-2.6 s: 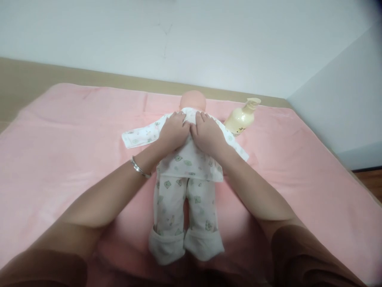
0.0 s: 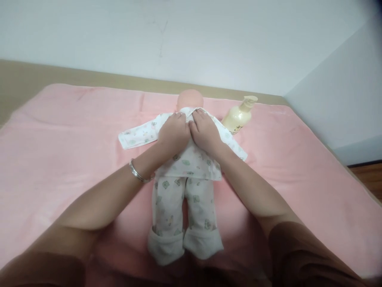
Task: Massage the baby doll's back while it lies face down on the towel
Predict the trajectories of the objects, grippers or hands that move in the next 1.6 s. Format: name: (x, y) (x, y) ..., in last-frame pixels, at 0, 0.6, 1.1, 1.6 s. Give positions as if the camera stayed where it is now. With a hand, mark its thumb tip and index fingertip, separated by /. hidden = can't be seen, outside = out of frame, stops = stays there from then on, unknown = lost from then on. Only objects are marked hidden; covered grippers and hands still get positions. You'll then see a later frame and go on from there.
left hand: (183, 123)/(187, 127) (182, 124)/(185, 128) (180, 118)/(182, 114) (178, 116)/(182, 114)
right hand: (193, 120)/(189, 119) (192, 122)/(196, 111) (190, 125)/(187, 122) (189, 124)/(184, 111)

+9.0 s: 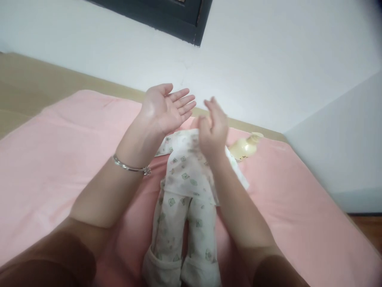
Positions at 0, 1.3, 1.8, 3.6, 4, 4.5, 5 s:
left hand: (172, 84)/(191, 92) (229, 122)/(238, 113) (207, 121)/(213, 116) (187, 150)/(193, 145) (195, 158)/(202, 147) (191, 144)/(197, 136) (177, 159)/(175, 145)
right hand: (208, 115)/(207, 101) (235, 109)/(228, 95) (213, 134)/(204, 125) (154, 187)/(151, 165) (173, 167)/(170, 151) (179, 169)/(171, 150) (170, 170)/(167, 152)

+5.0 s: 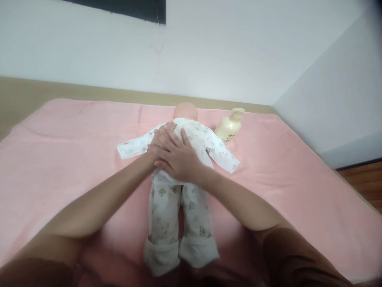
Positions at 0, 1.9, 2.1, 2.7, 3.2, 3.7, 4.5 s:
right hand: (152, 164)/(148, 147) (157, 168)/(153, 146) (169, 148)/(166, 132) (176, 140)/(175, 128) (179, 143)/(178, 127) (177, 144)/(180, 130) (185, 131)/(188, 125)

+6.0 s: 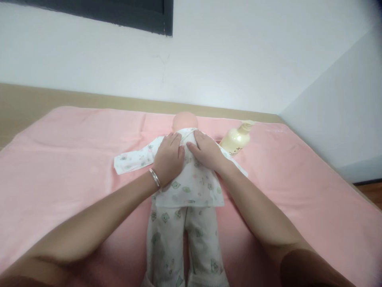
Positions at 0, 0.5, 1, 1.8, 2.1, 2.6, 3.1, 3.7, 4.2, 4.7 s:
left hand: (181, 146)/(182, 137) (181, 141)/(180, 139) (181, 141)/(181, 141) (177, 141)/(179, 135) (178, 142)/(178, 135) (176, 141)/(178, 136) (176, 142)/(181, 139) (176, 142)/(178, 137) (204, 118)/(214, 123) (226, 99)/(251, 110)
right hand: (189, 141)/(192, 134) (187, 148)/(191, 137) (187, 148)/(191, 137) (184, 147)/(186, 134) (187, 143)/(193, 132) (193, 144)/(187, 126) (184, 149)/(180, 135) (191, 143)/(186, 126) (236, 117)/(229, 87) (233, 110)/(227, 114)

